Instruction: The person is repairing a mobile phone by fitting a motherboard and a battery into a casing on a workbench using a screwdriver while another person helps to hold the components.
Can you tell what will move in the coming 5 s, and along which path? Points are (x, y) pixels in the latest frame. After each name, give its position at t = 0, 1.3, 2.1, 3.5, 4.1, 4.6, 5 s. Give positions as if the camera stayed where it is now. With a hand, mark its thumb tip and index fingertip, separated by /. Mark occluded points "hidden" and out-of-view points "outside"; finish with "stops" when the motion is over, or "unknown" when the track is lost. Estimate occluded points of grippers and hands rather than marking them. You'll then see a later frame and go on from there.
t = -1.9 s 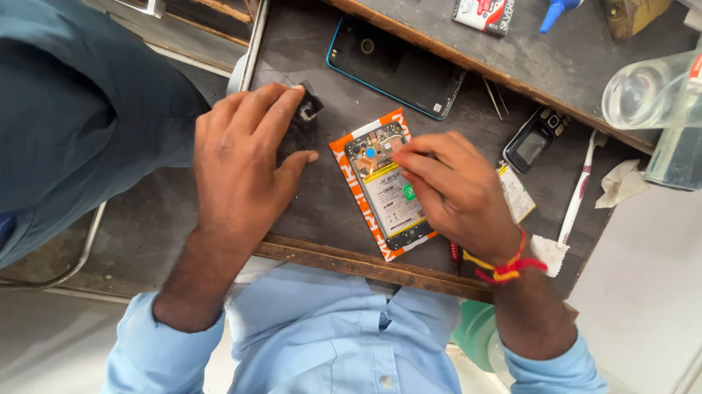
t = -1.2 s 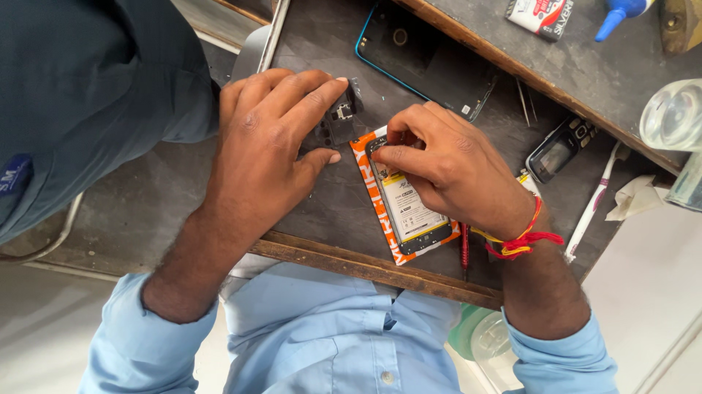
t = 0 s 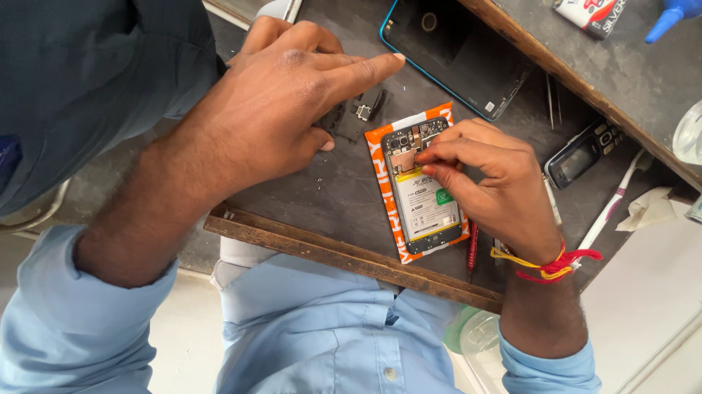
black plastic motherboard cover: (354, 108) (354, 108) (354, 108) (354, 108) (353, 111) (388, 124) (421, 154)
left hand: (320, 133)/(393, 56) (387, 230)/(393, 171) (386, 232)/(397, 163) (329, 148)/(380, 70) (331, 147)/(388, 64) (363, 166)/(440, 56) (394, 159)/(505, 98)
right hand: (427, 169)/(427, 154) (426, 167)/(420, 148) (427, 166)/(423, 148) (431, 168)/(428, 138) (416, 150)/(431, 139) (424, 149)/(434, 141) (469, 133)/(460, 128)

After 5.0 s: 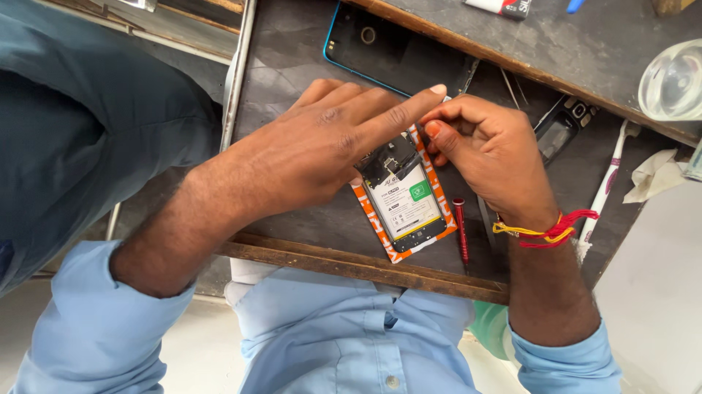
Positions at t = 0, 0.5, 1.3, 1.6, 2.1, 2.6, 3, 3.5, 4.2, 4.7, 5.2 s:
left hand: (357, 165)/(435, 89) (366, 164)/(441, 107) (375, 174)/(442, 107) (371, 176)/(434, 114) (369, 174)/(433, 110) (362, 173)/(411, 98) (368, 181)/(375, 112) (366, 181)/(375, 114) (362, 180)/(363, 107) (364, 182)/(362, 109) (369, 197)/(368, 112)
right hand: (431, 130)/(423, 126) (426, 141)/(420, 128) (407, 166)/(422, 151) (407, 166)/(422, 151) (405, 168)/(420, 154) (404, 169)/(413, 145) (402, 167)/(411, 143) (405, 168)/(411, 145) (403, 168)/(403, 135) (399, 178)/(399, 134) (399, 176)/(400, 133)

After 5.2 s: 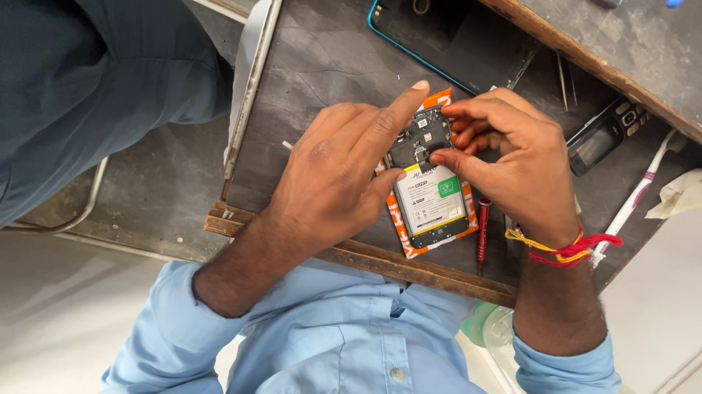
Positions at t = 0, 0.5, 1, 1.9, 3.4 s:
black plastic motherboard cover: (420, 138) (420, 138) (420, 142) (441, 135) (428, 134)
left hand: (399, 180)/(417, 84) (400, 180)/(415, 76) (398, 176)/(416, 74) (392, 157)/(354, 93) (358, 126)/(335, 79)
right hand: (433, 159)/(442, 110) (436, 162)/(441, 104) (438, 161)/(447, 117) (472, 136)/(479, 107) (466, 133)/(470, 82)

